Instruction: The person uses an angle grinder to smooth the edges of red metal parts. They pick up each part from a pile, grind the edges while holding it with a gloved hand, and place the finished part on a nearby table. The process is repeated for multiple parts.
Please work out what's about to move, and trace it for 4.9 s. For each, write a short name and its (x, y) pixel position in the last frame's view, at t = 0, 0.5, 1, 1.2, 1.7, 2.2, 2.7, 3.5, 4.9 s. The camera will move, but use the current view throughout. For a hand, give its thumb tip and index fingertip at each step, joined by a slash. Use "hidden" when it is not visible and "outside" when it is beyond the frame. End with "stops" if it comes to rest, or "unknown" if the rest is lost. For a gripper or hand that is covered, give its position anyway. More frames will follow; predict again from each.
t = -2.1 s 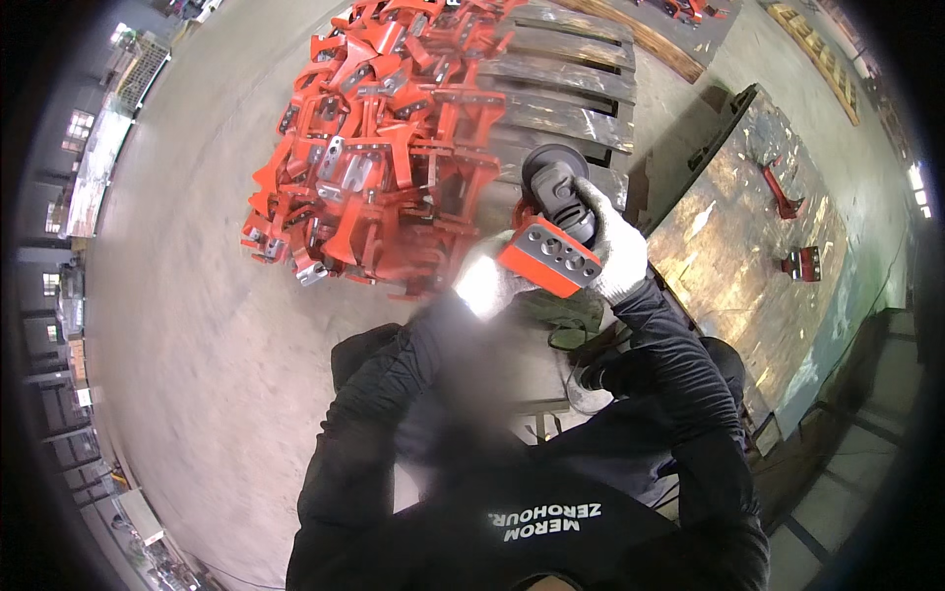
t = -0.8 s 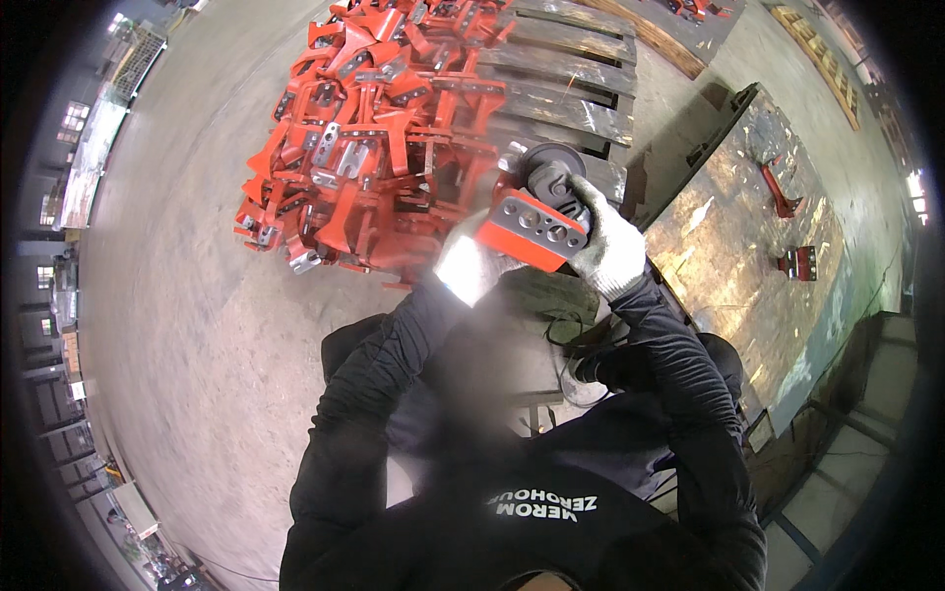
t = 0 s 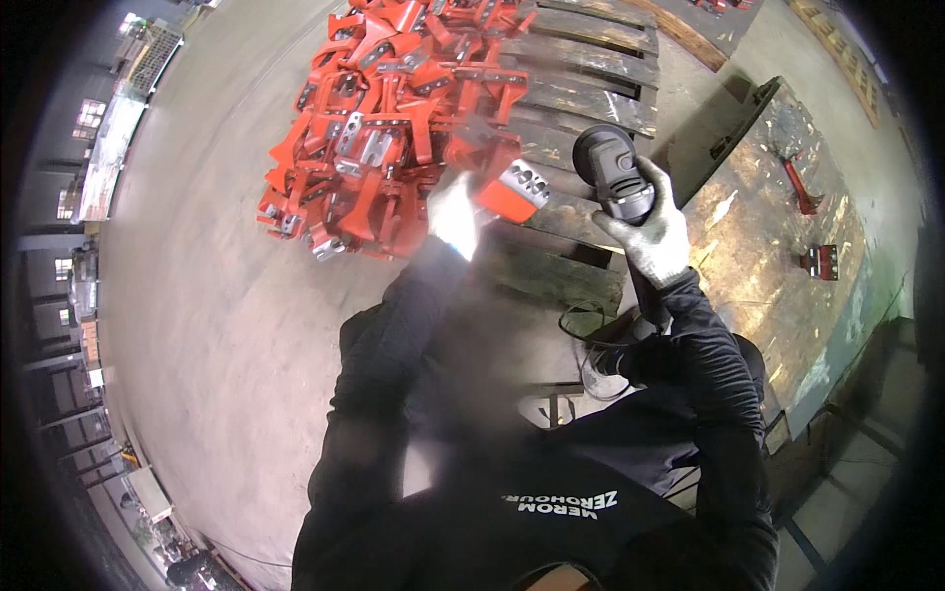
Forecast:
black and grey angle grinder: (623, 185) (580, 219) (603, 210) (604, 215) (610, 216) (579, 190) (587, 196) (581, 211) (641, 203)
red metal bracket with drilled plate: (498, 174) (477, 177) (484, 179) (487, 182) (482, 160) (506, 175) (500, 172) (494, 171) (520, 188)
left hand: (462, 176)/(479, 171) (473, 179)/(468, 163) (467, 170)/(466, 160) (472, 175)/(477, 168) (444, 161)/(468, 156) (496, 167)/(516, 172) (485, 168)/(504, 167) (476, 172)/(497, 166) (508, 192)/(508, 185)
right hand: (603, 217)/(641, 164) (561, 262)/(588, 185) (579, 236)/(606, 170) (581, 235)/(603, 173) (586, 228)/(611, 184) (550, 221)/(588, 156) (559, 227)/(594, 167) (557, 248)/(586, 181) (609, 217)/(649, 176)

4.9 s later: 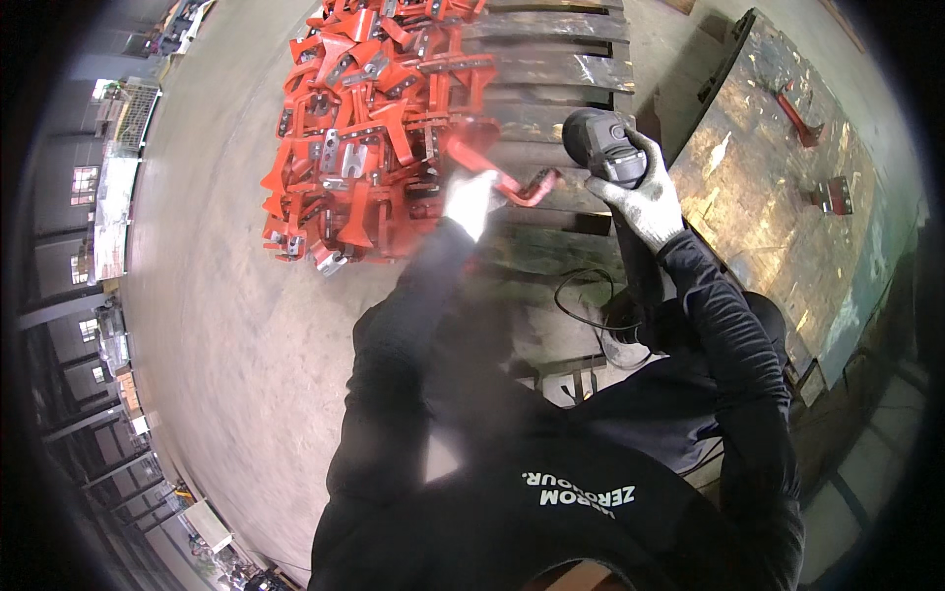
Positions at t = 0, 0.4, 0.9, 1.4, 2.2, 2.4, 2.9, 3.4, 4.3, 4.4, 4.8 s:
black and grey angle grinder: (617, 163) (591, 175) (542, 158) (585, 197) (565, 211) (577, 200) (552, 177) (556, 206) (565, 177) (561, 179) (559, 172)
red metal bracket with drilled plate: (498, 171) (520, 180) (514, 180) (517, 175) (523, 167) (526, 166) (521, 166) (526, 162) stops
left hand: (486, 177)/(486, 170) (525, 194)/(494, 171) (509, 195)/(493, 178) (513, 188)/(502, 179) (516, 179)/(507, 168) (516, 178)/(507, 165) stops
right hand: (586, 184)/(622, 133) (577, 197)/(602, 156) (527, 165)/(537, 139) (561, 196)/(567, 174) (559, 239)/(577, 196) (570, 224)/(585, 182) (535, 194)/(545, 158) (558, 232)/(564, 184) (556, 203)/(569, 160) (557, 200)/(566, 157) (544, 187)/(553, 141)

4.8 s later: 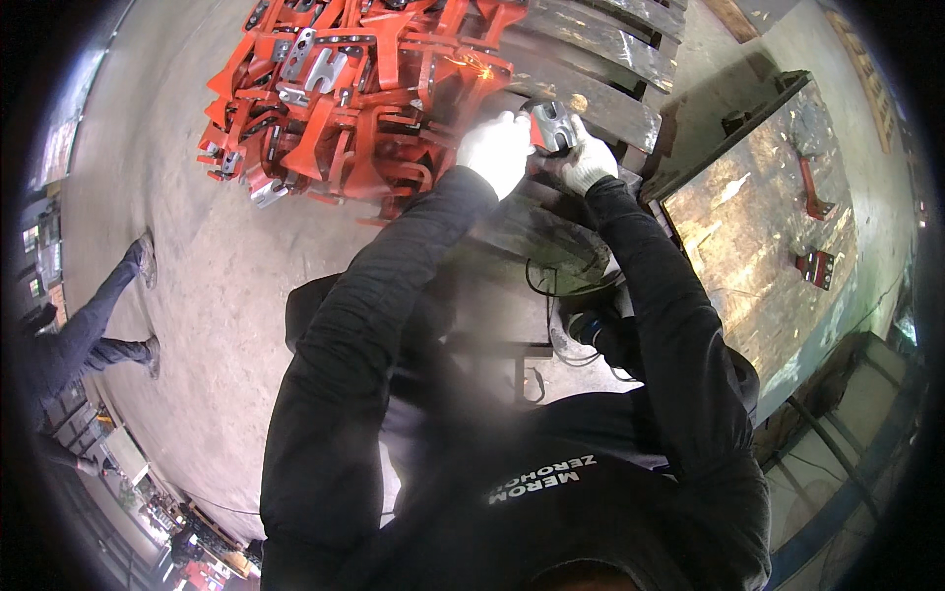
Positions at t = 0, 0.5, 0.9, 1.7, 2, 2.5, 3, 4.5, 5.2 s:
black and grey angle grinder: (558, 148) (564, 157) (561, 150) (751, 213) (787, 216) (793, 256) (769, 227) (762, 219) (755, 214)
red metal bracket with drilled plate: (537, 129) (541, 131) (533, 129) (497, 151) (553, 128) hidden hidden (790, 206) (790, 206)
red metal bracket with drilled plate: (264, 182) (264, 182) (264, 182) (264, 182) (264, 182) (264, 182) (279, 145) (510, 213) (523, 160)
left hand: (521, 145)/(515, 120) (519, 145)/(513, 124) (518, 147)/(510, 129) (491, 156)/(470, 124) (591, 128)/(567, 108) (628, 131)/(606, 122) (299, 125)/(288, 122) (535, 177)/(514, 166) (513, 176)/(496, 134)
right hand: (538, 159)/(562, 113) (544, 168)/(570, 123) (553, 169)/(572, 130) (774, 184)/(775, 169) (806, 211)/(818, 186) (850, 234)/(833, 207) (816, 180)/(791, 161) (807, 194)/(786, 171) (793, 186)/(778, 168)

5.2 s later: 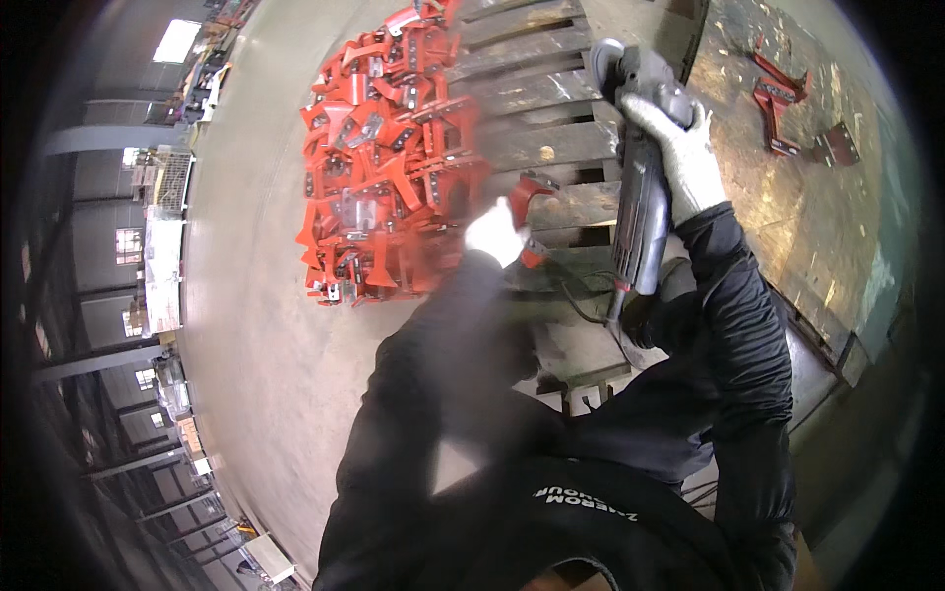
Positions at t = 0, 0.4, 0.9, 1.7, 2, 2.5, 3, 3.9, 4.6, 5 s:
black and grey angle grinder: (647, 148) (582, 201) (559, 211) (548, 196) (543, 196) (543, 192) (545, 196) (561, 197) (564, 186) (551, 178)
red metal bracket with drilled plate: (521, 214) (459, 195) (452, 196) (451, 186) (452, 187) (458, 193) (459, 191) (454, 192) (467, 221) (491, 231)
left hand: (526, 229)/(503, 204) (471, 214)/(451, 188) (456, 224)/(448, 197) (456, 210)/(442, 181) (455, 212)/(441, 184) (464, 216)/(453, 189) (465, 219)/(451, 190) (455, 220)/(448, 194) (458, 207)/(447, 196) (485, 226)/(485, 209)
right hand: (631, 102)/(658, 93) (554, 189)/(578, 153) (536, 186)/(545, 173) (521, 222)/(545, 158) (519, 225)/(540, 160) (520, 220)/(542, 155) (524, 229)/(541, 162) (536, 182)/(553, 158) (531, 187)/(556, 141) (521, 183)/(550, 135)

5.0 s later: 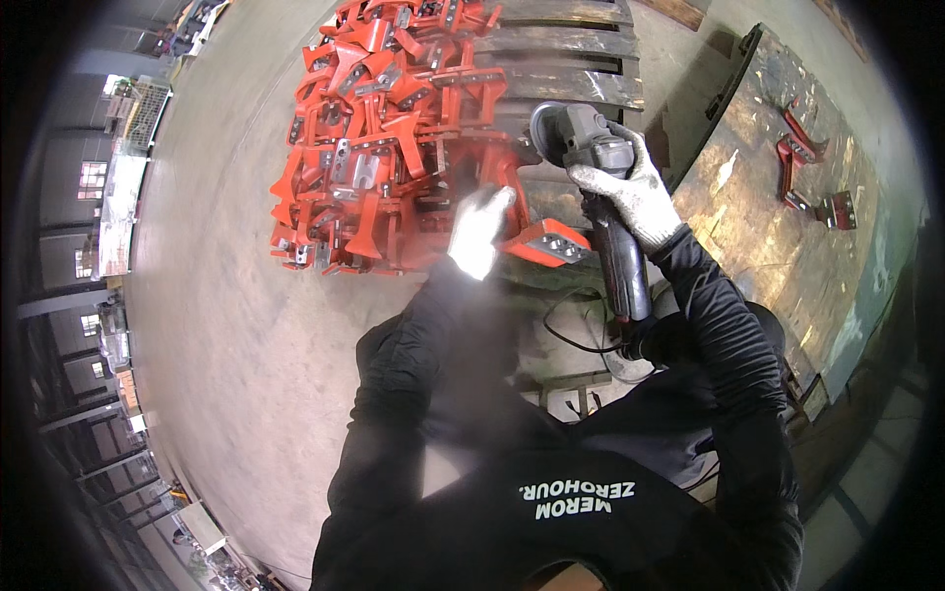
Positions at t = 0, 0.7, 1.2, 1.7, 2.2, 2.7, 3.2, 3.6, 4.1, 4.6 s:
black and grey angle grinder: (604, 177) (599, 164) (553, 161) (560, 162) (563, 163) (556, 160) (587, 171) (577, 189) (582, 191) (590, 199)
red metal bracket with drilled plate: (524, 219) (520, 198) (549, 211) (549, 206) (536, 201) (538, 204) (515, 192) (475, 189) (477, 188) (485, 184)
left hand: (507, 211)/(511, 193) (485, 198)/(505, 186) (524, 212)/(536, 198) (523, 211)/(533, 197) (495, 198)/(518, 187) (499, 200)/(521, 189) (481, 188)/(497, 178) (448, 166)/(452, 172) (448, 169)/(449, 177) (449, 169)/(462, 170)
right hand: (578, 175)/(605, 133) (580, 192)/(609, 133) (566, 214)/(574, 149) (584, 216)/(579, 153) (576, 218)/(582, 157) (578, 219)/(576, 153) (582, 209)/(599, 146) (562, 231)/(585, 153) (565, 234)/(586, 157) (572, 223)/(586, 160)

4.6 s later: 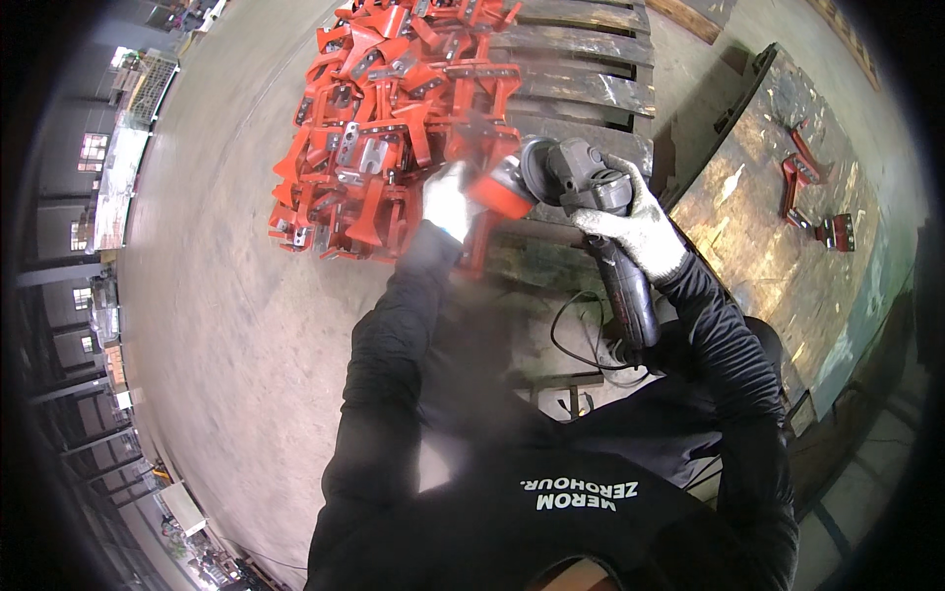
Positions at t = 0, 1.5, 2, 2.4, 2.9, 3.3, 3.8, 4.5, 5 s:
black and grey angle grinder: (601, 199) (592, 192) (589, 196) (620, 172) (623, 192) (585, 176) (591, 202) (607, 260) (589, 243)
red metal bracket with drilled plate: (493, 177) (492, 156) (480, 156) (498, 169) (539, 180) (548, 188) (550, 194) (548, 196) (557, 186)
left hand: (458, 160)/(471, 162) (467, 165)/(481, 159) (458, 154)/(477, 151) (470, 159)/(491, 152) (543, 197)/(523, 171) (530, 197)/(522, 169) (534, 203)/(529, 185) (537, 198)/(530, 177) (544, 197)/(539, 177)
right hand: (582, 221)/(599, 161) (573, 226)/(599, 163) (570, 237)/(596, 162) (594, 203)/(629, 140) (606, 209)/(637, 172) (572, 191)/(583, 168) (560, 191)/(574, 161) (590, 247)/(611, 225) (582, 257)/(600, 227)

